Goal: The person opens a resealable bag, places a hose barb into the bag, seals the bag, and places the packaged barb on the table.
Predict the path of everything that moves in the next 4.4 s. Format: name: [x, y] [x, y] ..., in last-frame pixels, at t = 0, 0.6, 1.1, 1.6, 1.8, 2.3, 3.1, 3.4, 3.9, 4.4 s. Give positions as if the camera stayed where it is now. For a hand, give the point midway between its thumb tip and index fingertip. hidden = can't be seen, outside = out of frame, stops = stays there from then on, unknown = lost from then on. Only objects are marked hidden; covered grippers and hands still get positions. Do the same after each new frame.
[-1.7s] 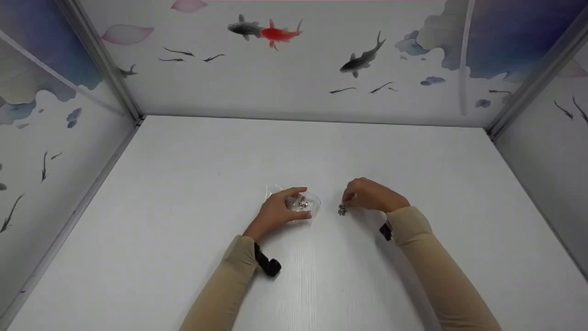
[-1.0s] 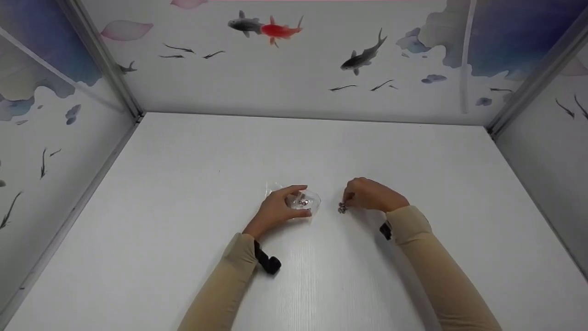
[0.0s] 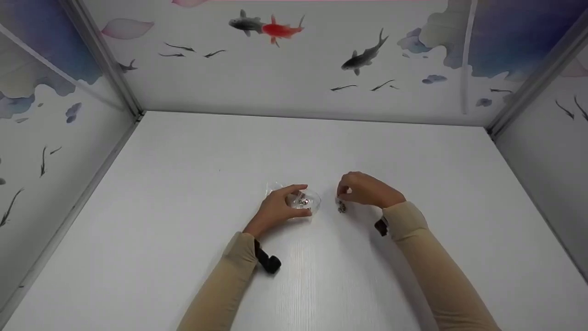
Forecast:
small metal hose barb: [338, 198] [328, 196] [319, 195] [315, 195] hidden hidden hidden hidden hidden hidden
right hand: [343, 200] [333, 198] [324, 197] [321, 198] [323, 198] [334, 200] [343, 204] stops

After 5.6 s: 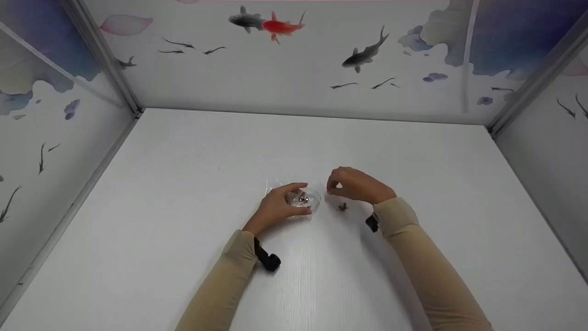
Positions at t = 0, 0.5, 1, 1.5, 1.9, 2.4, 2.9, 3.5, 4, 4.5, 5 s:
small metal hose barb: [328, 193] [319, 192] [314, 194] hidden hidden hidden hidden hidden hidden hidden hidden
small metal hose barb: hidden hidden hidden hidden hidden hidden [342, 205] [344, 205] [343, 204] [340, 201] [335, 193]
right hand: [333, 195] [324, 194] [319, 195] [322, 195] [332, 197] [342, 201] [345, 204] [347, 205] [346, 205] [345, 201] [339, 196]

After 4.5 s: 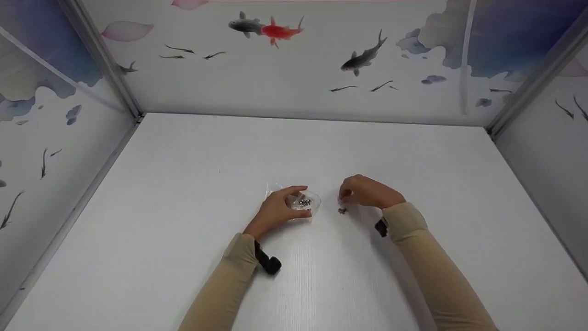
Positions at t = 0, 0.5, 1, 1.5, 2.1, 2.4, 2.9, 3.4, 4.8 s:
small metal hose barb: [340, 203] [335, 196] [325, 196] [315, 198] hidden hidden hidden hidden hidden
right hand: [345, 204] [339, 198] [329, 197] [320, 200] [324, 200] [331, 203] [343, 208] stops

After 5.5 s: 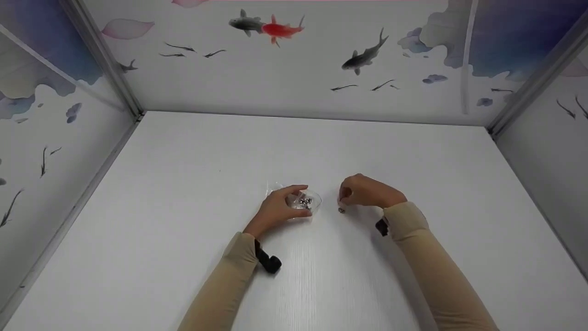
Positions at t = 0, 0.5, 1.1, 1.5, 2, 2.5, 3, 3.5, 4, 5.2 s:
small metal hose barb: [339, 201] [329, 196] [314, 198] hidden hidden hidden hidden hidden hidden hidden
small metal hose barb: [340, 210] [340, 210] [340, 210] [340, 210] [340, 210] [340, 210] [340, 210] [340, 208] [336, 202] [317, 196]
right hand: [345, 204] [334, 198] [320, 198] [323, 198] [333, 203] [341, 210] [343, 211] [344, 210] [341, 204] [322, 198]

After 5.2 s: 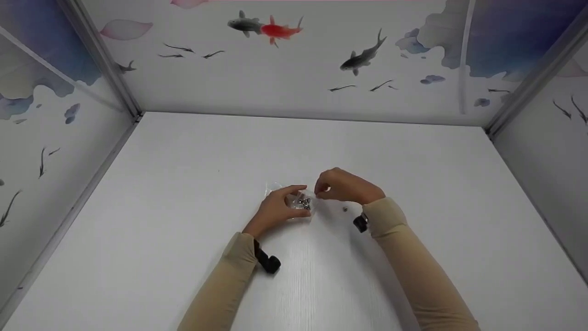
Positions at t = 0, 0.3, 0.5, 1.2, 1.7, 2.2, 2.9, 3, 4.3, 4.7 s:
small metal hose barb: [345, 210] [345, 210] [345, 210] [345, 210] [344, 211] [345, 210] [341, 205] [340, 204] [314, 199] hidden
right hand: [321, 197] [320, 197] [321, 197] [340, 206] [349, 211] [349, 212] [345, 206] [345, 205] [319, 199] [320, 200]

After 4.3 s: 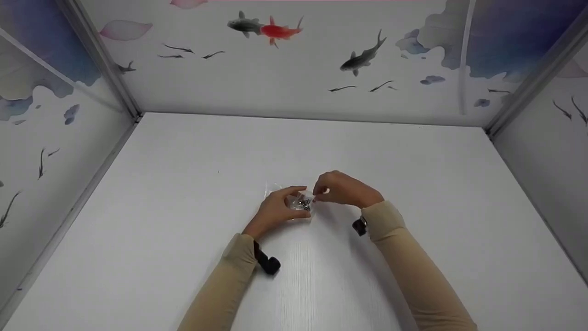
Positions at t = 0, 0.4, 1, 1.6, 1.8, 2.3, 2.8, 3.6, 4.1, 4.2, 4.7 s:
clear resealable bag: [298, 201] [298, 202] [301, 204] [302, 207] [302, 207] [305, 199] [308, 191] [320, 192] [323, 197] stops
left hand: [313, 201] [313, 201] [304, 187] [309, 194] [308, 195] [303, 185] [302, 175] [307, 172] [310, 179] stops
right hand: [319, 200] [320, 201] [320, 214] [319, 222] [320, 219] [328, 202] [334, 189] [344, 177] [348, 183] stops

